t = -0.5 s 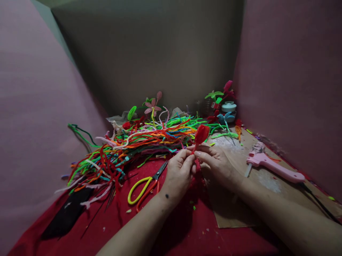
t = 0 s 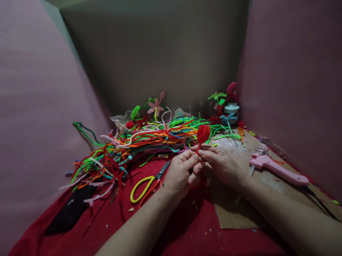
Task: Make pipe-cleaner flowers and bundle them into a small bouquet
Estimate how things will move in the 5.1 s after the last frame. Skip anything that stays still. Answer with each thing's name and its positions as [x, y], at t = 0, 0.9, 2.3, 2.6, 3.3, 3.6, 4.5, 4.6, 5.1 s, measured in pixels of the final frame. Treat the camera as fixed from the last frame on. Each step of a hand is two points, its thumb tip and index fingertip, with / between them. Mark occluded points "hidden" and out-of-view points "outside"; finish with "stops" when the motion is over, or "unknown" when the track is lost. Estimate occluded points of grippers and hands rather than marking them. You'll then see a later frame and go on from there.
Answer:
left hand: [201, 153]/[198, 161] [197, 159]/[202, 155] [199, 162]/[198, 161] [195, 159]/[200, 159] [200, 155]/[203, 158] [199, 163]/[199, 159] [201, 156]/[201, 166] stops
right hand: [199, 154]/[193, 149] [197, 154]/[195, 154] [197, 152]/[196, 160] [194, 153]/[195, 163] [199, 154]/[192, 154] [197, 154]/[194, 159] [196, 153]/[190, 158] [197, 153]/[189, 157] [199, 153]/[191, 152]

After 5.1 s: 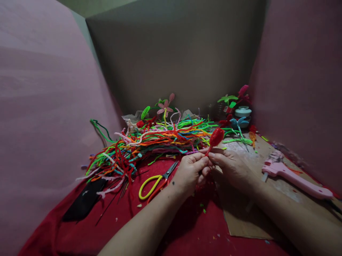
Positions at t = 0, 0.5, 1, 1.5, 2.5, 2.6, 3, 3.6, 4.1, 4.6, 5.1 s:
left hand: [212, 157]/[211, 166] [211, 158]/[212, 166] [213, 155]/[215, 157] [210, 158]/[212, 163] [201, 159]/[203, 162] [201, 161]/[204, 161] [200, 159]/[206, 158] [201, 156]/[203, 162] [203, 155]/[206, 156] [204, 163]/[204, 162] [201, 156]/[207, 156]
right hand: [210, 155]/[201, 153] [209, 155]/[202, 157] [211, 152]/[203, 152] [209, 157]/[206, 160] [200, 150]/[197, 152] [201, 153]/[198, 153] [202, 155]/[196, 153] [203, 155]/[196, 156] [203, 156]/[196, 151] [202, 155]/[199, 160] [202, 155]/[196, 154]

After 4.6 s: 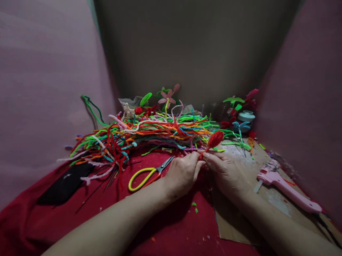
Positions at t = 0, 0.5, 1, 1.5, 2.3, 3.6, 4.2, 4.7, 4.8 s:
left hand: [203, 163]/[203, 161] [203, 156]/[208, 156] [204, 155]/[206, 160] [202, 160]/[204, 156] [206, 155]/[207, 161] [201, 159]/[206, 156] [205, 154]/[206, 156] stops
right hand: [204, 154]/[200, 159] [204, 154]/[197, 153] [207, 156]/[200, 157] [204, 155]/[199, 152] [205, 155]/[198, 158] [204, 154]/[196, 156] [204, 155]/[194, 154] unknown

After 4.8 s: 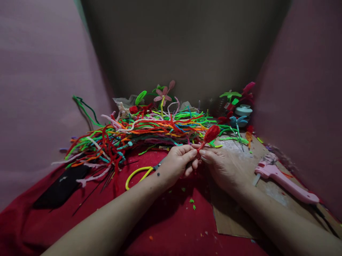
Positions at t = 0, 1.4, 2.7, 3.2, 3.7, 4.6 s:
left hand: [200, 150]/[202, 154] [199, 152]/[201, 155] [198, 155]/[204, 156] [201, 156]/[200, 164] [202, 155]/[198, 167] [202, 153]/[204, 164]
right hand: [201, 151]/[193, 153] [198, 152]/[190, 153] [198, 154]/[191, 149] [199, 154]/[191, 148] [200, 154]/[191, 147] [202, 153]/[196, 147]

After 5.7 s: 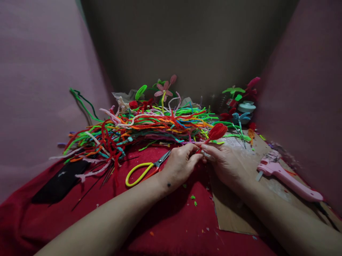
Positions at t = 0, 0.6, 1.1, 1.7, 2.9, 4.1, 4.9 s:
left hand: [201, 155]/[204, 153] [198, 149]/[203, 153] [203, 148]/[201, 154] [203, 150]/[204, 158] stops
right hand: [203, 147]/[196, 146] [203, 146]/[194, 150] [202, 149]/[194, 144] [203, 147]/[196, 146] [203, 152]/[202, 154] [201, 148]/[196, 146] [204, 150]/[202, 150]

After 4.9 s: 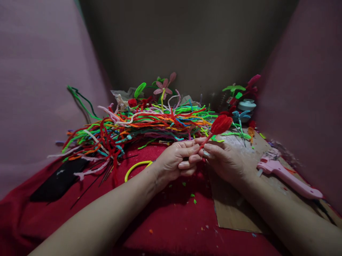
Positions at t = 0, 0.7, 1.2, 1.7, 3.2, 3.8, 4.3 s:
left hand: [200, 147]/[207, 146] [202, 151]/[205, 152] [200, 144]/[202, 152] [200, 147]/[201, 152] [201, 147]/[203, 155] [198, 152]/[203, 148] [201, 148]/[204, 154]
right hand: [204, 148]/[202, 148] [202, 146]/[196, 142] [201, 145]/[191, 146] [201, 147]/[196, 149] [202, 145]/[196, 145] [201, 145]/[196, 140] [203, 146]/[196, 139]

